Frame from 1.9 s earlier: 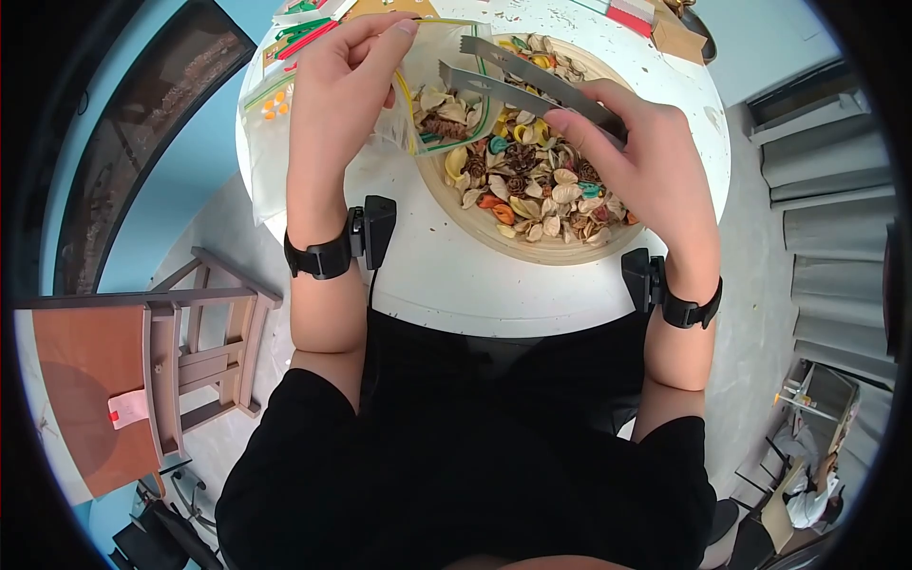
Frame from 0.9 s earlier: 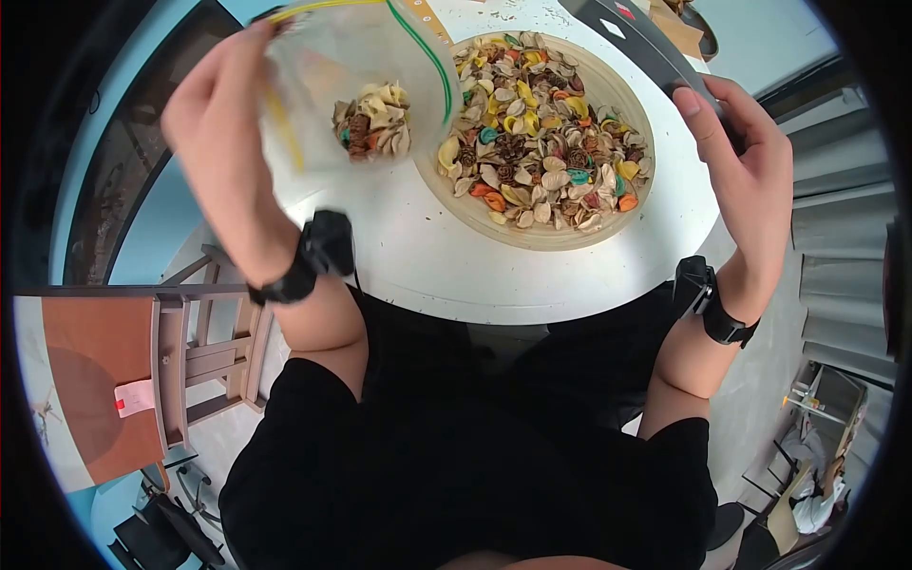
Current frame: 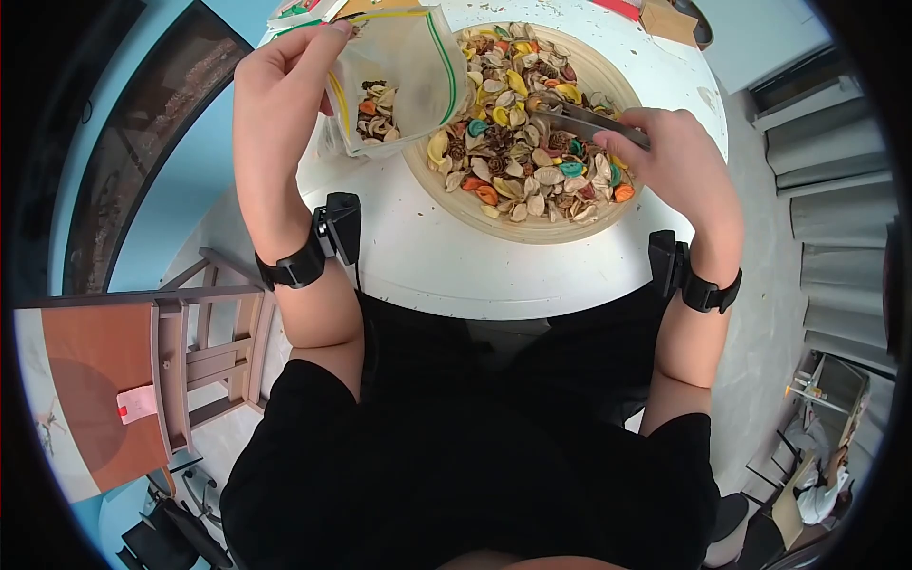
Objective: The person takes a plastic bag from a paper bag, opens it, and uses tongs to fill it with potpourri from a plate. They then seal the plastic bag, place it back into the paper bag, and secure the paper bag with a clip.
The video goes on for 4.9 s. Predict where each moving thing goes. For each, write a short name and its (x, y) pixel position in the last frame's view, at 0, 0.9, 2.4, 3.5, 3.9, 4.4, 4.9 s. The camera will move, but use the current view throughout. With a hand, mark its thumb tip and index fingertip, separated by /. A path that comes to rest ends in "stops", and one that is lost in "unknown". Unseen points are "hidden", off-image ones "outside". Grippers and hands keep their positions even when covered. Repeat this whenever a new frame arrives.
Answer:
clear zip plastic bag with green and yellow seal: (392, 83) (420, 88) stops
metal tongs: (587, 123) (586, 56) (539, 65) (586, 97) (596, 58) (591, 40) (562, 92)
left hand: (345, 27)/(353, 40) (389, 25)/(390, 35) stops
right hand: (601, 137)/(625, 133) (611, 95)/(632, 84) (575, 101)/(593, 86) (589, 106)/(610, 108) (620, 84)/(632, 86) (603, 72)/(616, 82) (570, 109)/(601, 112)

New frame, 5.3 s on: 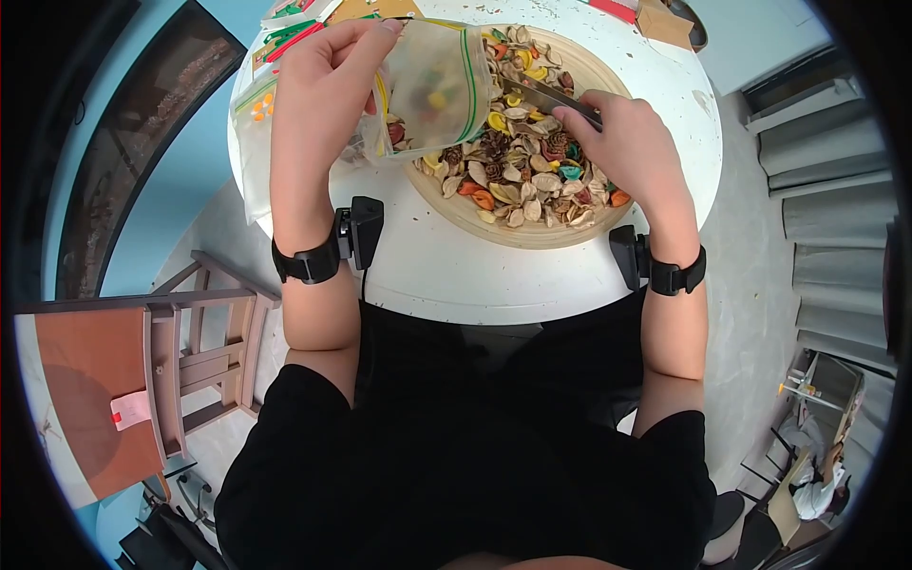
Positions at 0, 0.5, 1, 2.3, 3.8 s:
metal tongs: (550, 100) (585, 83) (572, 41) (583, 87) (594, 110)
right hand: (560, 111)/(587, 116) (599, 94)/(615, 104) (594, 78)/(609, 92) (607, 108)/(618, 104) (615, 126)/(625, 119)

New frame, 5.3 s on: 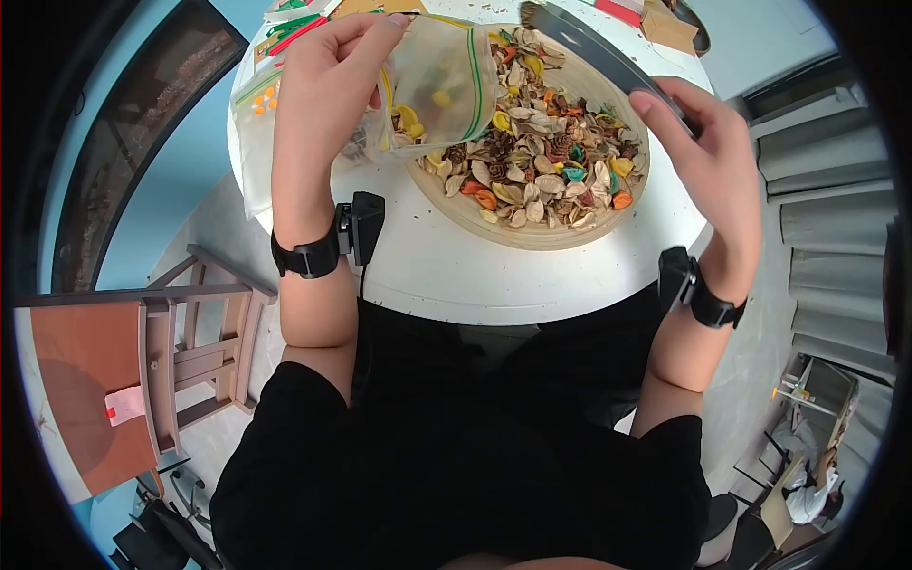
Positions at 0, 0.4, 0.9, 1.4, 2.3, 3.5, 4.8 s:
clear zip plastic bag with green and yellow seal: (430, 87) (433, 87) (433, 86) (433, 86) (435, 87) (404, 81) (415, 86)
metal tongs: (606, 60) (595, 64) (585, 99) (570, 82) (625, 123) (630, 107) (615, 103)
left hand: (403, 21)/(405, 31) (407, 21)/(405, 33) (404, 19)/(403, 34) (406, 23)/(409, 32) (399, 23)/(403, 34) (340, 14)/(349, 24) (371, 18)/(380, 21)
right hand: (632, 101)/(636, 96) (621, 109)/(628, 99) (598, 117)/(612, 111) (603, 116)/(610, 99) (654, 155)/(661, 142) (644, 141)/(657, 124) (637, 123)/(645, 114)

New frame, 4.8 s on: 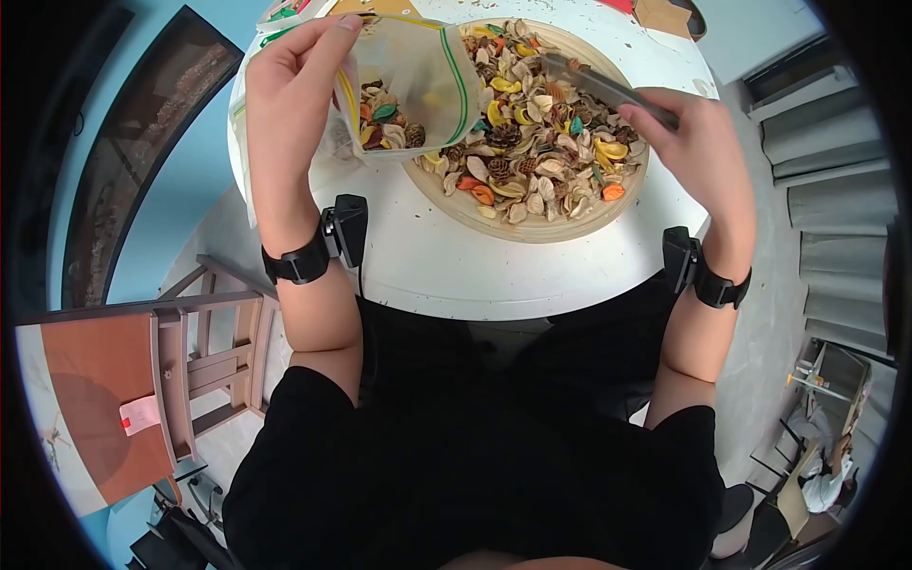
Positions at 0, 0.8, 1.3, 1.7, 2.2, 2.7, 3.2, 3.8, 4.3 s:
metal tongs: (607, 90) (590, 110) (571, 113) (591, 96) (597, 118) (600, 78) (586, 42) (566, 85) (579, 65)
right hand: (630, 109)/(639, 99) (608, 130)/(624, 113) (589, 129)/(608, 131) (607, 117)/(619, 109) (613, 135)/(626, 122) (629, 107)/(636, 93) (611, 80)/(627, 75) (576, 102)/(595, 99) (602, 88)/(609, 93)

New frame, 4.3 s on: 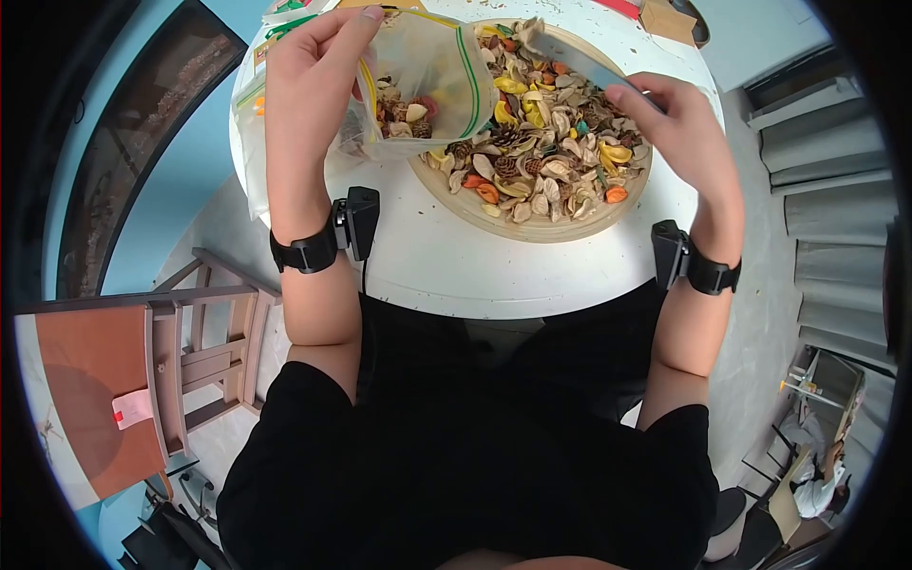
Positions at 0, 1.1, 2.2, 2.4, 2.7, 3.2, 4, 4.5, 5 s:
metal tongs: (589, 67) (606, 99) (559, 67) (625, 39) (590, 75) (583, 96) (557, 69) (575, 93) (587, 86)
right hand: (611, 91)/(616, 96) (617, 116)/(636, 114) (598, 107)/(608, 86) (634, 75)/(640, 78) (605, 93)/(625, 96) (592, 108)/(607, 98) (605, 101)/(613, 84) (587, 107)/(607, 107) (601, 103)/(616, 100)

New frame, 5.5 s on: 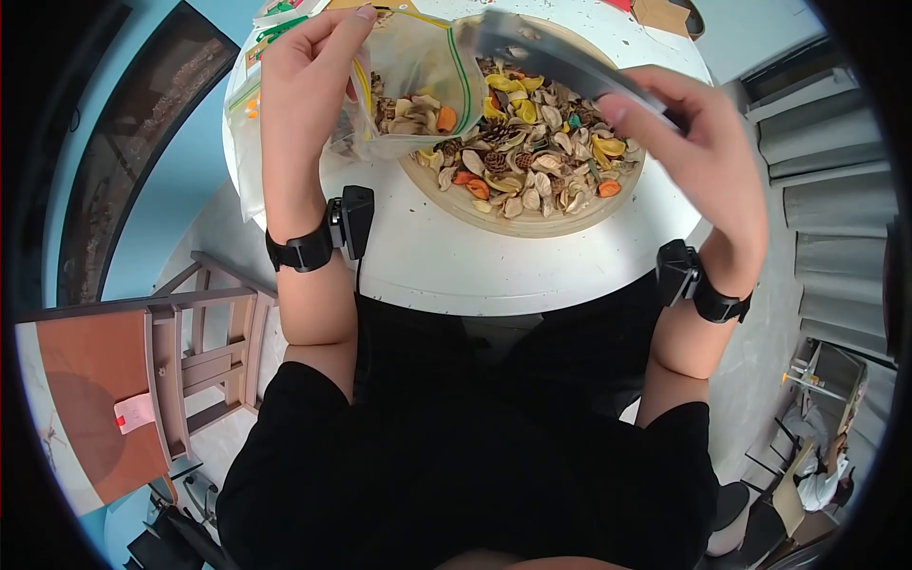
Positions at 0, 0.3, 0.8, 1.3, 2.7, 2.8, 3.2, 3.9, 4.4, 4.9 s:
clear zip plastic bag with green and yellow seal: (412, 83) (409, 81) (414, 82) (413, 81) (304, 144) (291, 165) (322, 188) (285, 297) (338, 348) (355, 295)
metal tongs: (570, 67) (623, 91) (598, 112) (608, 93) (620, 54) (630, 76) (619, 89) (672, 230) stops
left hand: (358, 19)/(366, 23) (355, 18)/(364, 23) (359, 19)/(369, 22) (359, 17)/(367, 21) (185, 72)/(212, 56) (169, 93)/(202, 71) (206, 111)/(245, 98) (182, 243)/(197, 181) (225, 327)/(240, 303) (210, 253)/(231, 242)
right hand: (609, 101)/(608, 97) (642, 105)/(657, 121) (610, 131)/(625, 122) (630, 112)/(638, 108) (650, 89)/(662, 74) (651, 99)/(668, 87) (630, 117)/(647, 103) (352, 178)/(349, 152) (510, 251)/(511, 299) (449, 259)/(474, 226)

